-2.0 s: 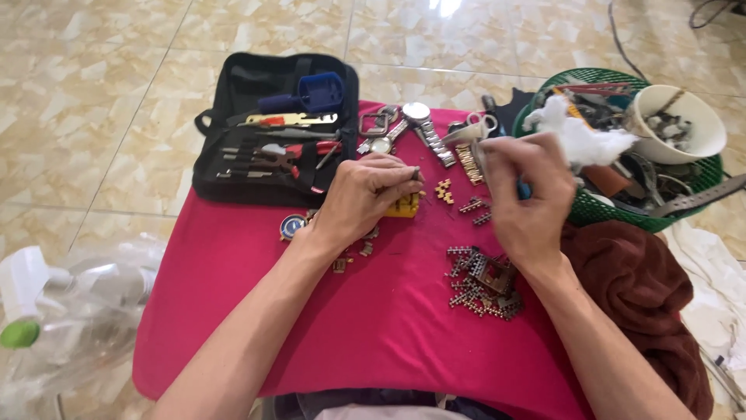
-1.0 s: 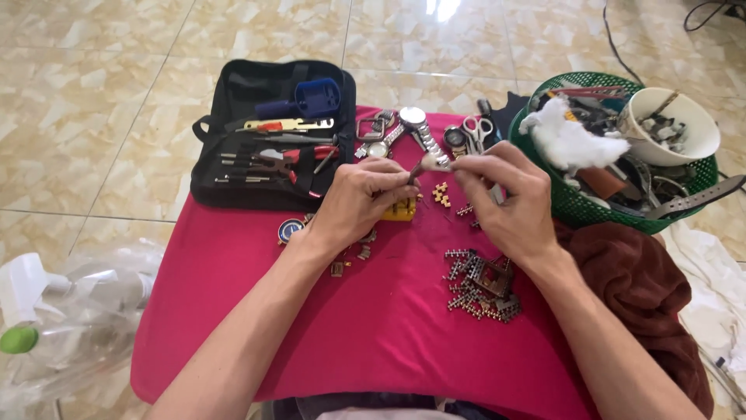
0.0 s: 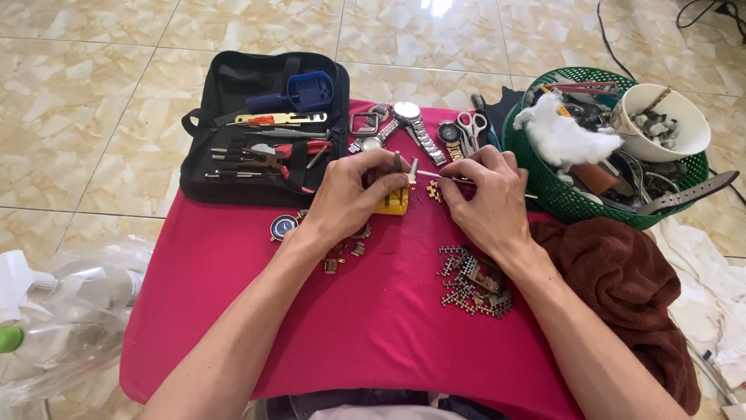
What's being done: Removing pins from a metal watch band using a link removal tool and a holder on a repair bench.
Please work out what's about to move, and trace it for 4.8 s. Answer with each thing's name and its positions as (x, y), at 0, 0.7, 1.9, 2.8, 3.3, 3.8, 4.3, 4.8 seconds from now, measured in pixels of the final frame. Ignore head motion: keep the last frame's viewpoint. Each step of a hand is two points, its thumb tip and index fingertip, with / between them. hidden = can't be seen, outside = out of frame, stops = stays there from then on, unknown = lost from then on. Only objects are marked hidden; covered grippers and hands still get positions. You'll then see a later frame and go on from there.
thin metal pin punch: (399, 163) (387, 155) (388, 152) (397, 160) (398, 160) (394, 159) (397, 162) (385, 151)
short gold watch band segment: (407, 189) (402, 182) (408, 176) (408, 172) (412, 178) (410, 173) (410, 173) (395, 157)
left hand: (404, 180)/(408, 171) (402, 170)/(404, 162) (401, 164)/(403, 164) (404, 172)/(407, 184) (406, 172)/(406, 187) (406, 175)/(408, 172) (406, 172)/(406, 177) (397, 159)/(398, 166)
right hand: (442, 181)/(443, 174) (404, 212)/(408, 177) (417, 184)/(416, 178) (418, 180)/(400, 157) (414, 191)/(411, 169) (409, 189)/(416, 181) (412, 188)/(413, 189) (421, 188)/(415, 187)

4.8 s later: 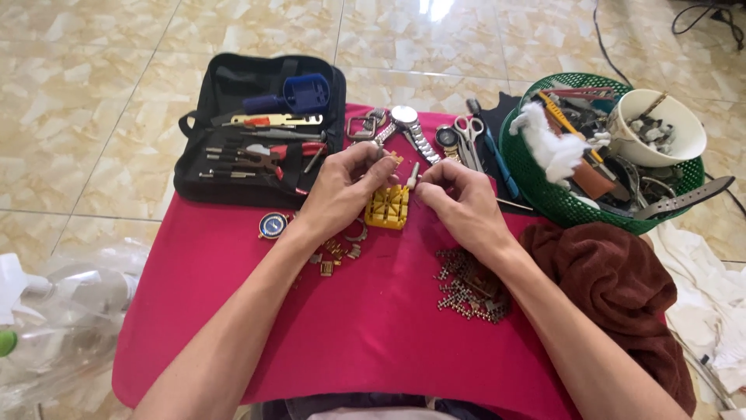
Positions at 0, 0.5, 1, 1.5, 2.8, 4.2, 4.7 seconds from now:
thin metal pin punch: (384, 153) (395, 163) (395, 166) hidden (382, 152) (398, 153) (399, 155)
short gold watch band segment: (394, 159) (406, 172) (410, 180) (412, 185) (402, 186) (404, 181) (405, 180)
left hand: (395, 160)/(397, 168) (400, 175)/(403, 179) (401, 177)/(402, 188) (395, 160)/(402, 155) (392, 159)/(387, 139) (396, 187)/(397, 129) (400, 186)/(397, 130)
right hand: (419, 190)/(413, 189) (414, 185)/(416, 155) (413, 189)/(410, 175) (406, 192)/(406, 179) (406, 193)/(403, 180) (412, 183)/(412, 168) (409, 180)/(409, 167)

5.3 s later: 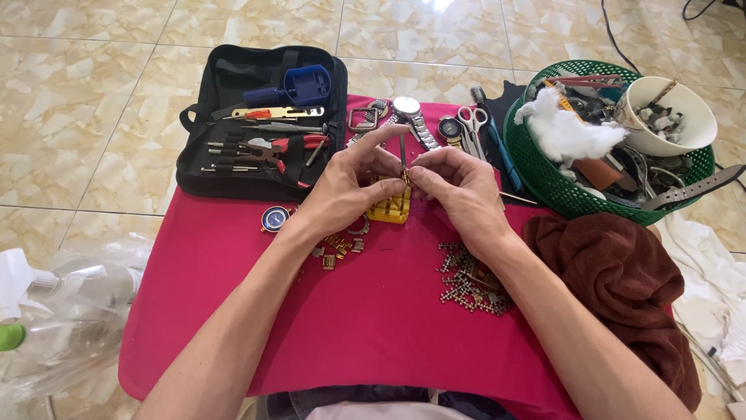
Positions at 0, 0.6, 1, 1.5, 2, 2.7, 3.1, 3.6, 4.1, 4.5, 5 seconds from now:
thin metal pin punch: (403, 152) (397, 155) (396, 160) (399, 158) (400, 159) (406, 164) (408, 172) (408, 176) (407, 175) (405, 178) (395, 166)
short gold watch band segment: (406, 177) (410, 176) (420, 167) (420, 166) (420, 163) (425, 160) (423, 162) (423, 166) (422, 166) (419, 167) (424, 159)
left hand: (403, 189)/(406, 127) (403, 182)/(400, 133) (398, 160)/(393, 149) (396, 162)/(391, 150) (395, 163)/(391, 152) (404, 171)/(412, 165) (401, 169)/(408, 174) (401, 178)/(407, 178) (398, 175)/(407, 183) (400, 176)/(405, 187) (410, 173)/(412, 169)
right hand: (414, 173)/(412, 164) (417, 168)/(415, 162) (415, 178)/(421, 154) (426, 158)/(416, 166) (425, 155)/(414, 179) (427, 159)/(414, 180) (421, 166)/(414, 188) (419, 171)/(414, 195) (420, 171)/(413, 197) (417, 175)/(414, 201) (418, 164)/(414, 189)

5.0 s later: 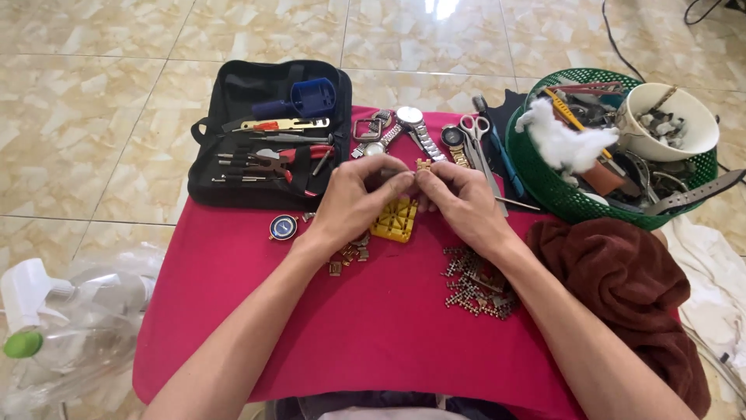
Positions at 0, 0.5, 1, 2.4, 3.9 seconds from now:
thin metal pin punch: (395, 174) (386, 169) (377, 163) (402, 163) (399, 163)
short gold watch band segment: (423, 167) (414, 172) (401, 174) (410, 185) (408, 191)
left hand: (410, 181)/(412, 177) (408, 177)/(406, 167) (393, 173)/(392, 165) (405, 179)/(407, 167) (409, 178)/(409, 166)
right hand: (418, 172)/(415, 197) (416, 182)/(411, 190) (394, 243)/(409, 159) (426, 183)/(411, 176) (409, 196)/(410, 186)

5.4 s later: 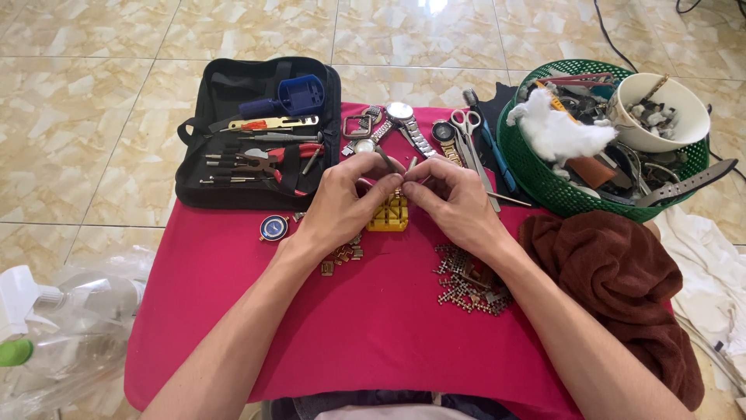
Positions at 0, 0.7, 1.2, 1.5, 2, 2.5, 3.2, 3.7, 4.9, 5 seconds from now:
thin metal pin punch: (387, 160) (385, 159) (383, 156) (381, 155) (374, 149) (371, 153) (380, 157) (363, 146) (391, 166) (390, 168)
short gold watch band segment: (397, 191) (397, 188) (400, 191) (400, 191) (398, 192) (395, 189) (401, 186) (405, 193) (400, 175) (399, 177)
left hand: (397, 178)/(399, 173) (395, 173)/(393, 172) (389, 169)/(396, 169) (386, 171)/(396, 173) (386, 167)/(391, 156) (389, 167)/(393, 157) (397, 173)/(400, 164) (367, 151)/(382, 163) (393, 183)/(400, 171) (393, 184)/(400, 174)
right hand: (407, 189)/(401, 183) (407, 190)/(401, 184) (424, 179)/(411, 169) (426, 184)/(415, 176) (407, 201)/(399, 186) (402, 200)/(397, 185) (408, 184)/(405, 178) (423, 198)/(422, 183) (410, 176)/(405, 170) (406, 178)/(401, 169)

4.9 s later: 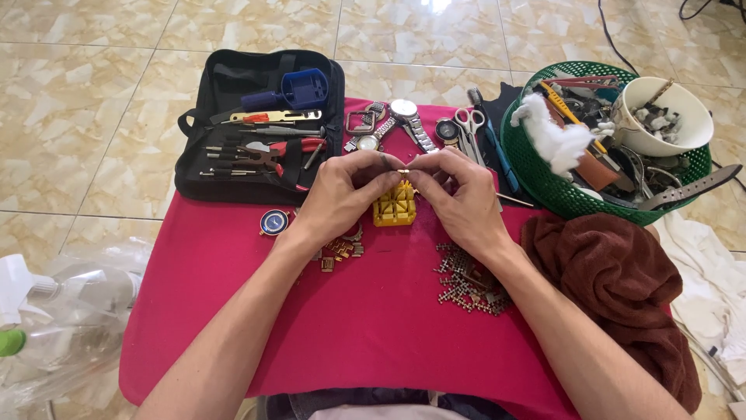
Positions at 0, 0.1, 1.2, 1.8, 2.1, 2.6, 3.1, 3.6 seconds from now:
thin metal pin punch: (394, 163) (393, 165) (418, 166) (420, 164) stops
right hand: (413, 173)/(408, 167) (409, 175)/(405, 166) (424, 174)/(426, 165) (421, 175)/(424, 166) (422, 174)/(422, 166) (423, 172)/(420, 160) stops

